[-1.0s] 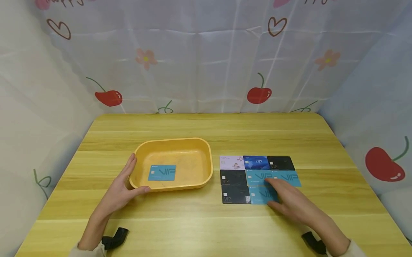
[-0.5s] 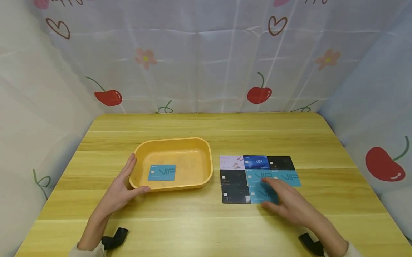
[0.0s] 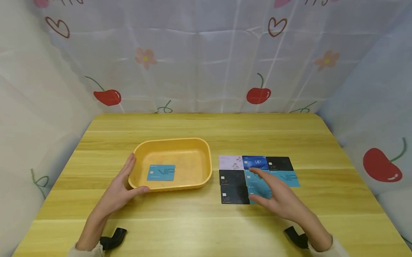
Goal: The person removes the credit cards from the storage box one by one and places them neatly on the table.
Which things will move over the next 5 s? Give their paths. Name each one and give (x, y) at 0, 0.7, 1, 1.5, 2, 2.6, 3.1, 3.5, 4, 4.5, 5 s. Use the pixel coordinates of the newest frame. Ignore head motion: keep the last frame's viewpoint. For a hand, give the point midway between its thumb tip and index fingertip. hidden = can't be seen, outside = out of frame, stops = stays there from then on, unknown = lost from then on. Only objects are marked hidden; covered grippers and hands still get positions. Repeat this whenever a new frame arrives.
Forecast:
right hand: (251, 182) (217, 168) (201, 165) (177, 162) (167, 164) (160, 169) stops

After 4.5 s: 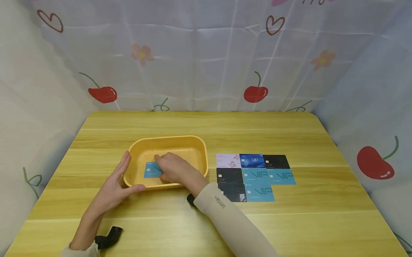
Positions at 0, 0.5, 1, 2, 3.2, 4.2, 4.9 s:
teal VIP credit card: (156, 170) (155, 168) (153, 166) (171, 164) (232, 177) (279, 200) (285, 198)
right hand: (160, 166) (159, 167) (157, 163) (176, 163) (237, 178) (282, 202) (288, 199)

